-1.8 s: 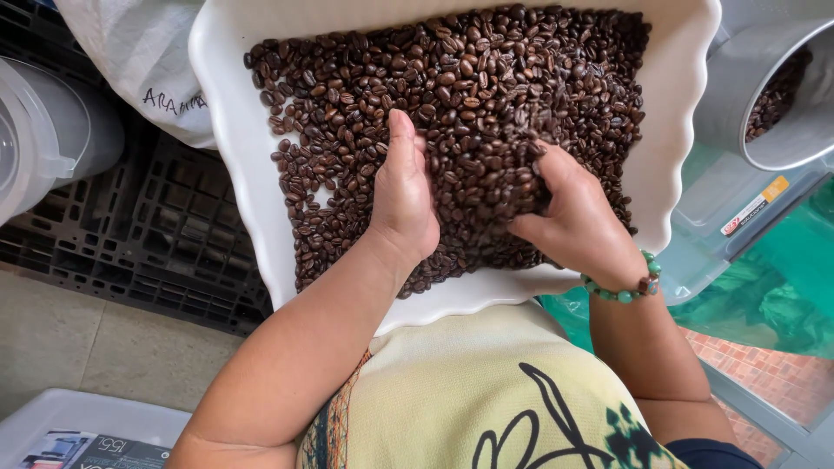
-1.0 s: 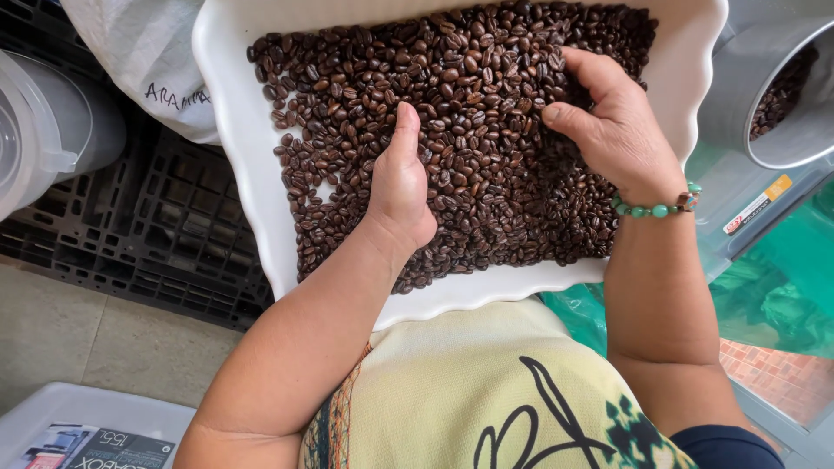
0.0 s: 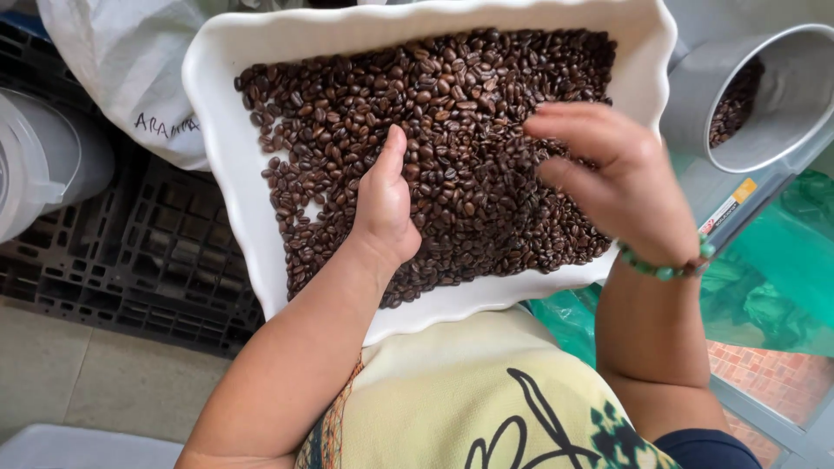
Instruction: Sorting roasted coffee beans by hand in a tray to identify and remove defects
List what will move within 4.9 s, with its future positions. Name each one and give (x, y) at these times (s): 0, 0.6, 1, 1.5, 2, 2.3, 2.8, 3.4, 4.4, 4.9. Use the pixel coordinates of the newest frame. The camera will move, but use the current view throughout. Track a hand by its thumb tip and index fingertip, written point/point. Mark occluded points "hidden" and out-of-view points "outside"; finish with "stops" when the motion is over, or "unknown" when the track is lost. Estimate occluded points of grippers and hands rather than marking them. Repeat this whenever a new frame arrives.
left hand: (397, 129)/(415, 135) (395, 125)/(414, 134) (398, 124)/(426, 127) (394, 126)/(395, 138) (397, 123)/(408, 136) (403, 124)/(432, 128) (401, 118)/(433, 121) (397, 123)/(420, 124) stops
right hand: (541, 164)/(530, 126) (483, 103)/(467, 59) (490, 200)/(469, 144) (597, 86)/(591, 37) (501, 105)/(492, 77) (463, 174)/(465, 111) (452, 209)/(441, 140) (574, 118)/(571, 69) (420, 220)/(430, 158) (567, 165)/(571, 129)

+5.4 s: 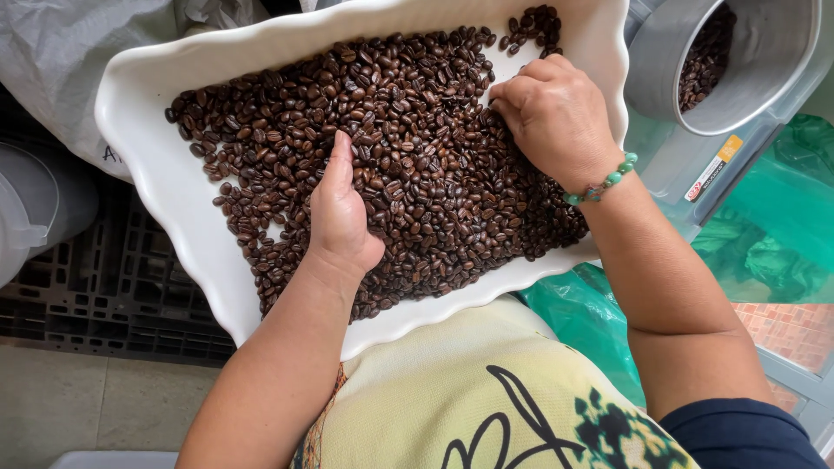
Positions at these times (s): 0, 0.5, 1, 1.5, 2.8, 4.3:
right hand: (497, 96)/(497, 95) (549, 70)/(550, 83) (756, 48)/(750, 32) (511, 111)/(485, 107) (488, 91)/(502, 104) (510, 169)/(510, 103)

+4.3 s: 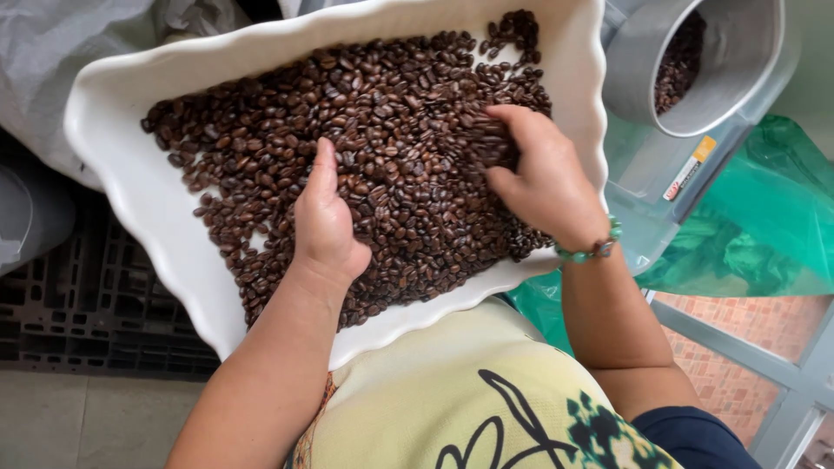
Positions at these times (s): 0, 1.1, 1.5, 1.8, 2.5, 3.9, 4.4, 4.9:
right hand: (493, 173)/(490, 108) (535, 152)/(535, 109) (526, 221)/(538, 165) (523, 221)/(536, 163) (522, 155)/(520, 148) (505, 165)/(497, 136) (475, 129)/(474, 121) (645, 90)/(632, 98)

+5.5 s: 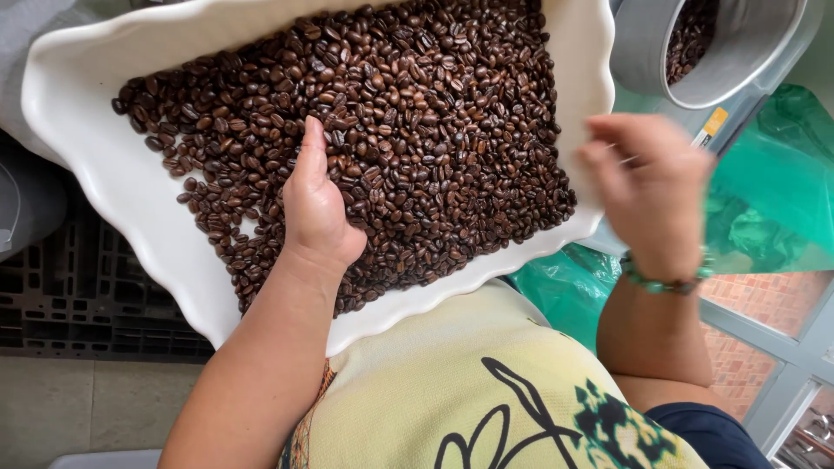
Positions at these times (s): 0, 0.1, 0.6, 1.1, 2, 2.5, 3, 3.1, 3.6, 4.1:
small broken coffee bean: hidden hidden hidden hidden hidden (494, 151) (515, 144) (515, 151) hidden hidden
left hand: (313, 120)/(350, 107) (314, 120)/(352, 106) (315, 122)/(351, 102) (313, 123)/(347, 103) (319, 119)/(342, 111) (323, 112)/(334, 108) (321, 112)/(329, 106) (322, 113)/(330, 105) (333, 112)/(336, 101) (323, 117)/(335, 109)
right hand: (582, 141)/(590, 119) (528, 179)/(550, 120) (447, 210)/(434, 102) (412, 194)/(373, 152) (527, 156)/(526, 136) (496, 158)/(499, 140) (528, 151)/(522, 135) (529, 160)/(524, 148) (535, 187)/(534, 161) (513, 189)/(515, 143)

